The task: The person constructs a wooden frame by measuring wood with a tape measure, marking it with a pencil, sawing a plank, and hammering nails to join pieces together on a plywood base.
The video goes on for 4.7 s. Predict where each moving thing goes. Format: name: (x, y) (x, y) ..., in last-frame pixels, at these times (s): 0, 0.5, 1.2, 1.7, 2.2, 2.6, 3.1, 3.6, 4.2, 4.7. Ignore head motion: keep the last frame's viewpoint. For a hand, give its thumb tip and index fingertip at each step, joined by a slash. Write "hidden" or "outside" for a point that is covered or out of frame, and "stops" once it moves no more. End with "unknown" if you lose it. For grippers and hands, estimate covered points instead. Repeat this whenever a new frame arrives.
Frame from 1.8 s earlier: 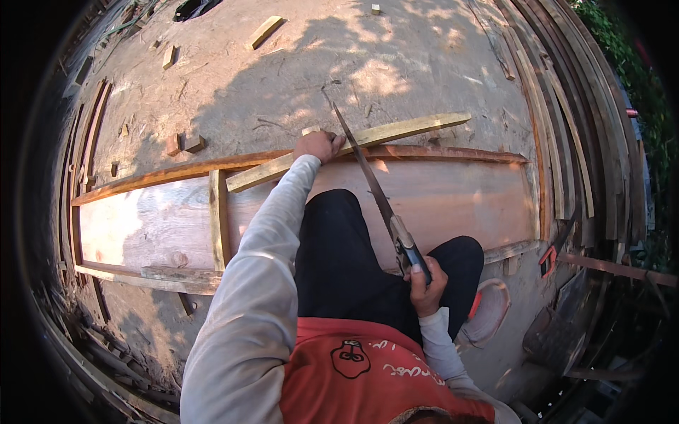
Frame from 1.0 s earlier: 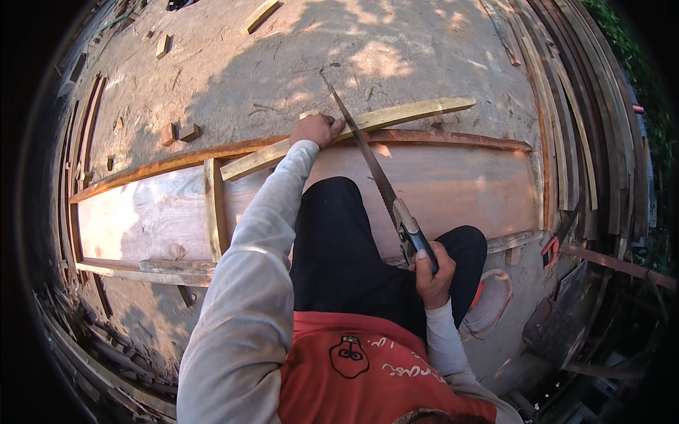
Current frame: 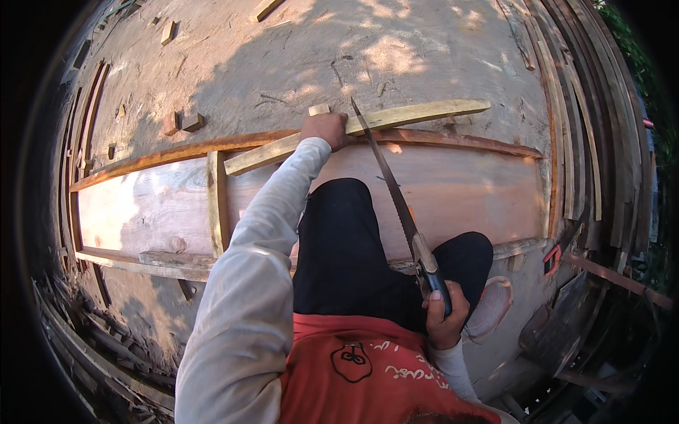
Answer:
hand saw with black handle: (403, 212) (403, 214) (384, 155) (386, 162) (387, 164) (384, 155) (387, 157) (387, 169) (406, 234) (412, 236)
right hand: (435, 284)/(433, 281) (435, 292)/(435, 288) (413, 216)/(416, 219) (409, 229)/(414, 229) (410, 225)/(414, 228) (410, 218)/(414, 218) (408, 217)/(413, 217) (410, 232)/(415, 236) (432, 306)/(433, 303) (433, 306)/(434, 304)

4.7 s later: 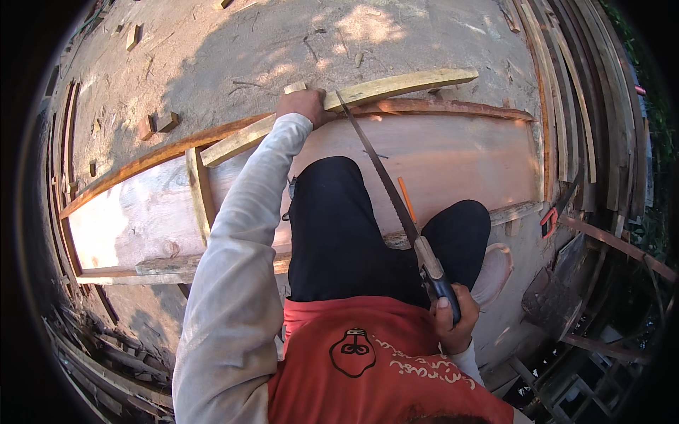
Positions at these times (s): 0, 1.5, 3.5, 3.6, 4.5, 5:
hand saw with black handle: (402, 212) (380, 172) (373, 156) (378, 171) (382, 176) (393, 194)
right hand: (432, 283)/(433, 281) (410, 233)/(416, 235) (396, 203)/(402, 206) (409, 226)/(413, 227) (409, 231)/(417, 233) (426, 255)/(429, 254)

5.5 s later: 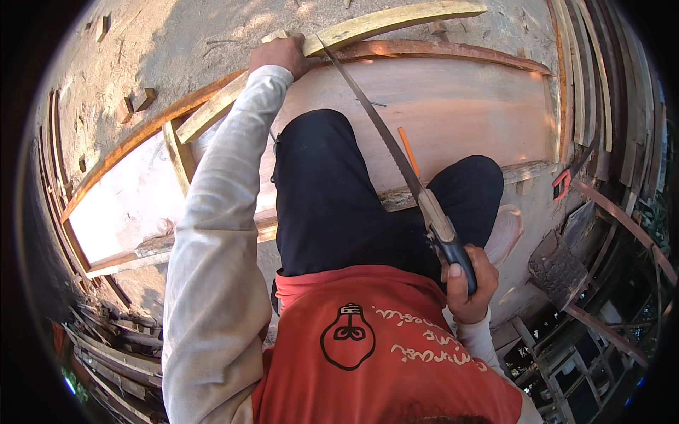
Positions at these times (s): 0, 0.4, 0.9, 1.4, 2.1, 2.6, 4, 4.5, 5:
hand saw with black handle: (405, 167) (385, 134) (396, 146) (392, 141) (368, 93) (355, 76) (369, 94) (367, 85) (361, 65)
right hand: (445, 248)/(444, 242) (423, 201)/(429, 198) (438, 217)/(441, 214) (437, 211)/(439, 205) (421, 156)/(426, 159) (404, 142)/(411, 148) (418, 155)/(423, 157) (415, 149)/(421, 154) (395, 122)/(407, 130)

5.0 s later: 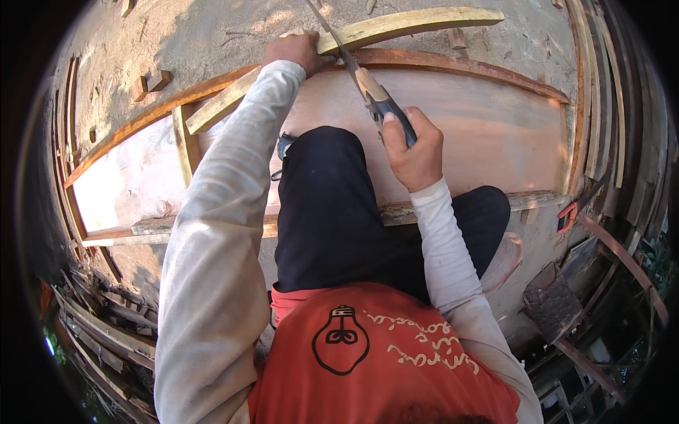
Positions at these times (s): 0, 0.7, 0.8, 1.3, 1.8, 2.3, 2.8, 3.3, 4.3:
hand saw with black handle: (359, 76) (391, 153) (389, 151) (380, 137) (394, 176) (513, 164) (536, 210) (531, 226) (531, 226)
pale wooden plank: (324, 43) (316, 46) (316, 50) (313, 47) (240, 87) (245, 87) (324, 59) (478, 195) (352, 112)
left hand: (329, 62)/(309, 47) (324, 66)/(299, 50) (326, 64)/(300, 49) (326, 63)/(301, 49) (324, 60)/(301, 48) (313, 65)/(297, 42) (331, 88)/(330, 43) (463, 206)/(483, 145) (278, 56)/(311, 48)
right hand: (390, 136)/(402, 145) (405, 186)/(411, 191) (407, 184)/(412, 188) (416, 202)/(421, 207) (424, 242)/(426, 241) (513, 253)/(503, 249) (489, 225)/(503, 226) (489, 219)/(516, 203) (392, 153)/(394, 143)

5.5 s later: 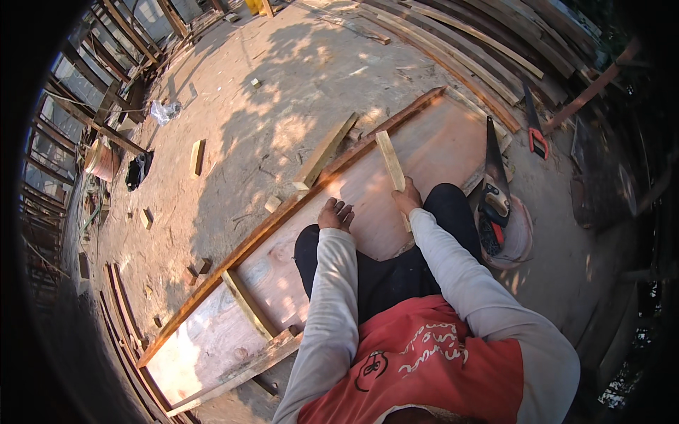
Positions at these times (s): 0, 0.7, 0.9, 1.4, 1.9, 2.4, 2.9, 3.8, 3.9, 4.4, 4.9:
pale wooden plank: (395, 175) (380, 186) (387, 178) (389, 185) (389, 185) (382, 181) (384, 186) (380, 185) stops
claw hammer with wooden handle: hidden hidden hidden hidden (421, 293) (436, 270) (453, 242) (402, 171) (401, 169) (415, 155) (433, 145)
left hand: (331, 197)/(336, 198) (334, 201)/(337, 202) (343, 194)/(344, 196) (345, 196)/(344, 200) (336, 215)/(332, 214) (391, 193)/(367, 198) (398, 191)/(379, 191) (398, 192)/(377, 189) stops
right hand: (394, 193)/(403, 177) (387, 205)/(393, 191) (391, 202)/(401, 183) (502, 253)/(504, 245) (420, 310)/(425, 306) (449, 307)/(451, 301) (456, 259)/(454, 249) (408, 158)/(407, 161) (401, 166)/(401, 171) (413, 151)/(413, 154) (432, 137)/(430, 141)

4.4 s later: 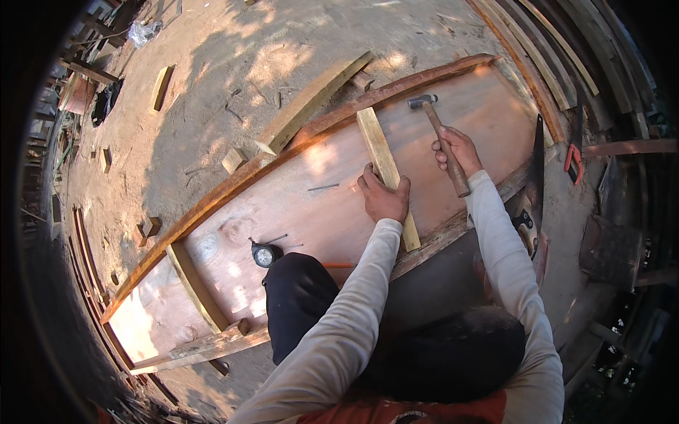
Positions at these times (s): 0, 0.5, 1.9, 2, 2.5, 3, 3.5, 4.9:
pale wooden plank: (387, 173) (387, 174) (378, 174) (377, 176) stops
claw hammer with wooden handle: (441, 136) (469, 130) (432, 139) (434, 145) (419, 153) (440, 117) (385, 142) (402, 151)
left hand: (404, 179)/(368, 166) (407, 179)/(372, 165) (402, 182)/(368, 168) (401, 182)/(367, 169) (401, 183)/(365, 172) (403, 180)/(368, 169) (398, 180)/(363, 172) (404, 194)/(367, 179)
right hand: (441, 130)/(438, 132) (470, 118)/(465, 123) (430, 134)/(429, 142) (430, 130)/(425, 140) (410, 152)/(412, 159) (426, 142)/(430, 138) (389, 156)/(402, 161) (398, 159)/(402, 169)

